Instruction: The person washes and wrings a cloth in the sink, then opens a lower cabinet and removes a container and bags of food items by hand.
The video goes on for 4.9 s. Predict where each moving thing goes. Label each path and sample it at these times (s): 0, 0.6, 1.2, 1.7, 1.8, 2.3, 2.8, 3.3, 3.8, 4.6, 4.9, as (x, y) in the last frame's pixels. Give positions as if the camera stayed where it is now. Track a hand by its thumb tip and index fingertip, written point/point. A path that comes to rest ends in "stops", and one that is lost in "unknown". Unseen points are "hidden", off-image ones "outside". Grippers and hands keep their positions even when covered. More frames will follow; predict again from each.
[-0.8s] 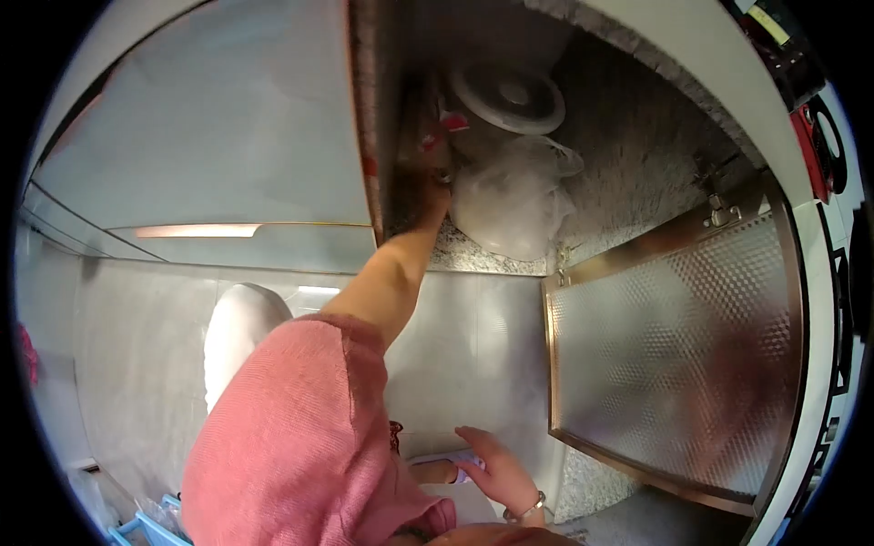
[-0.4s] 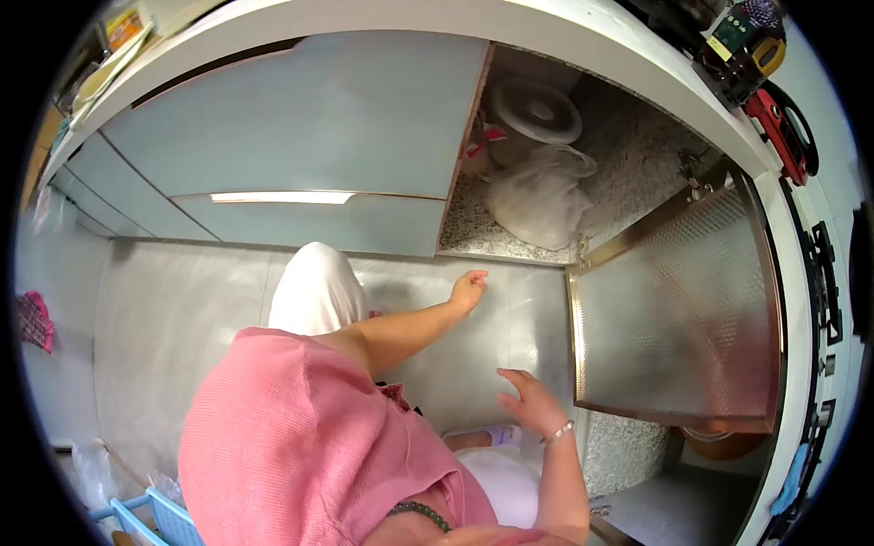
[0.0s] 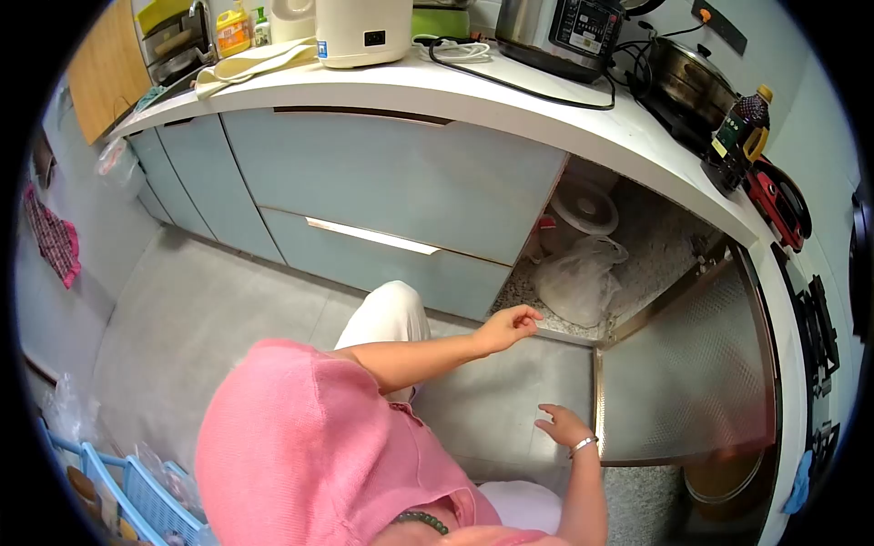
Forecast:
small white plastic lid: hidden hidden (399, 82) (556, 275) (556, 306) (526, 299) (511, 272) stops
left hand: (534, 329)/(541, 320) (480, 286)/(487, 275) (388, 86)/(392, 72) (535, 271)/(529, 277) (536, 307)/(537, 308) (525, 312)/(517, 304) (515, 289)/(506, 283) (523, 295)/(511, 278) (549, 333)/(541, 324) (424, 243)/(429, 224) (324, 183)/(320, 160)
right hand: (537, 422)/(541, 408) (532, 414)/(537, 400) (533, 417)/(539, 401) (544, 421)/(552, 399) (547, 427)/(556, 403) (546, 451)/(556, 427) (544, 443)/(548, 416) (545, 438)/(548, 411) (538, 436)/(540, 413) (521, 420)/(521, 406) (514, 423)/(514, 409)

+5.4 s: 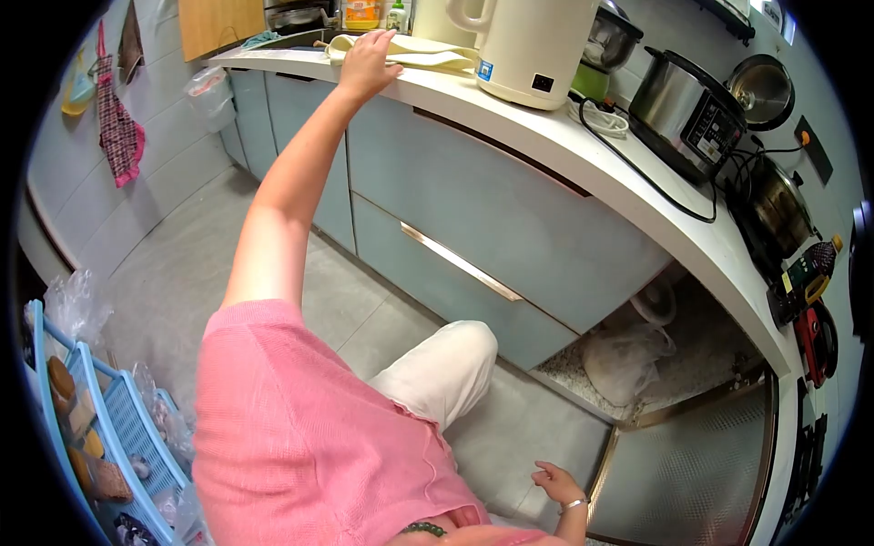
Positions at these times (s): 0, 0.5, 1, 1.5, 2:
left hand: (399, 60)/(397, 27) (402, 53)/(410, 40) (401, 48)/(409, 38) (400, 45)/(404, 34) (406, 37)/(411, 22)
right hand: (532, 477)/(535, 465) (533, 475)/(540, 463) (561, 481)/(568, 470) (597, 505)/(603, 502) (645, 522)/(646, 536)

